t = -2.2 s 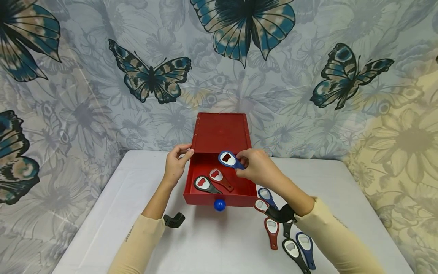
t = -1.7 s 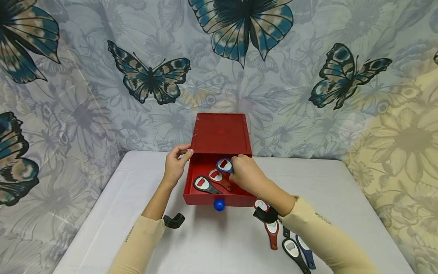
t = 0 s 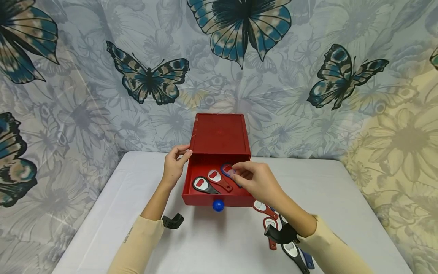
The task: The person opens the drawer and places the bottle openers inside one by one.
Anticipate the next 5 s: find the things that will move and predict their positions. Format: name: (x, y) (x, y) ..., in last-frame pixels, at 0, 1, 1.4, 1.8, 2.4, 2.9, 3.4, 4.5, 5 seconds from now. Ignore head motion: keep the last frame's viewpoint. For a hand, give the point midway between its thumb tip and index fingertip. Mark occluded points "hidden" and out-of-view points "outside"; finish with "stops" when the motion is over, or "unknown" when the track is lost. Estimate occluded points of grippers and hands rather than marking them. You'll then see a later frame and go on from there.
red top drawer with blue knob: (219, 188) (219, 188) (219, 188) (219, 188) (218, 180) (219, 169) (219, 161) stops
right hand: (237, 176) (229, 218) (222, 216) (222, 213) (221, 200) (223, 181) (223, 168) (223, 184) (223, 203)

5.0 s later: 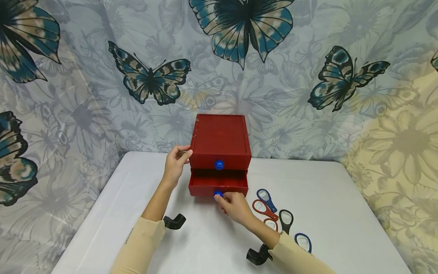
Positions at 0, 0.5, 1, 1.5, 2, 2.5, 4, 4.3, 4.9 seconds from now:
red middle drawer with blue knob: (218, 185) (217, 198) stops
right hand: (223, 204) (221, 224) (222, 225) (221, 226) (221, 225) (240, 231) (278, 204) stops

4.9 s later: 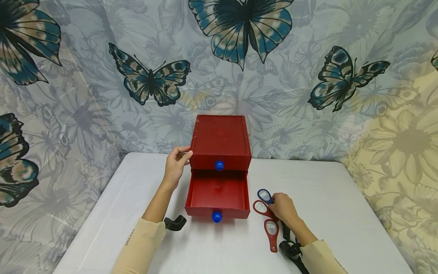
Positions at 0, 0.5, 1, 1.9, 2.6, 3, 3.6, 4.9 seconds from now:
blue bottle opener: (268, 199) (267, 199) (267, 195) (268, 157) (241, 154) (225, 165) (211, 184) (201, 194)
right hand: (278, 205) (278, 205) (277, 202) (279, 163) (253, 162) (237, 172) (223, 190) (232, 184)

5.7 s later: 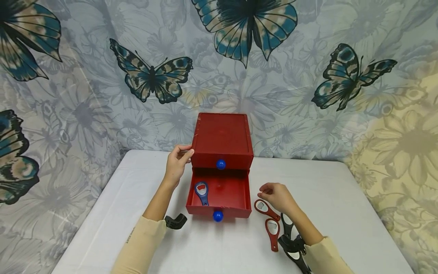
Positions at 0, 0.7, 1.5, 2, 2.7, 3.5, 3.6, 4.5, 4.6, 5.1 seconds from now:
blue bottle opener: (307, 250) (307, 250) (307, 250) (307, 249) (308, 239) (311, 238) (311, 238) (304, 228) (301, 223) (281, 202)
right hand: (266, 195) (273, 206) (304, 230) (310, 249) (315, 237) (323, 250) (323, 250) (315, 238) (312, 232) (292, 210)

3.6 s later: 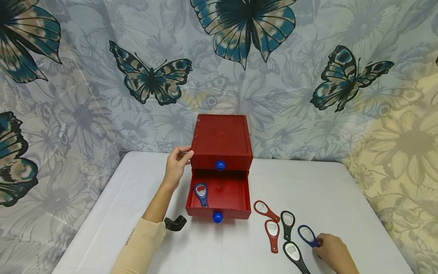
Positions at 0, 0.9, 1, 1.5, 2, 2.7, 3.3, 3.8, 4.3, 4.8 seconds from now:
blue bottle opener: (310, 238) (303, 228) (300, 224) (280, 202) (266, 192) (249, 187) (233, 187) (227, 188) (222, 189) (219, 194)
right hand: (323, 250) (314, 238) (311, 233) (291, 210) (277, 199) (260, 194) (244, 194) (237, 195) (231, 195) (226, 199)

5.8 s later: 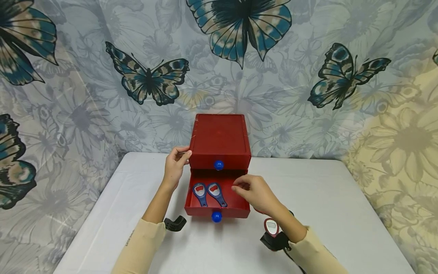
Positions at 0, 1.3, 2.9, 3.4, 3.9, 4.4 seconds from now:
black bottle opener: (295, 255) (295, 255) hidden (298, 252) (293, 233) (290, 214)
right hand: (239, 189) (294, 235) unknown

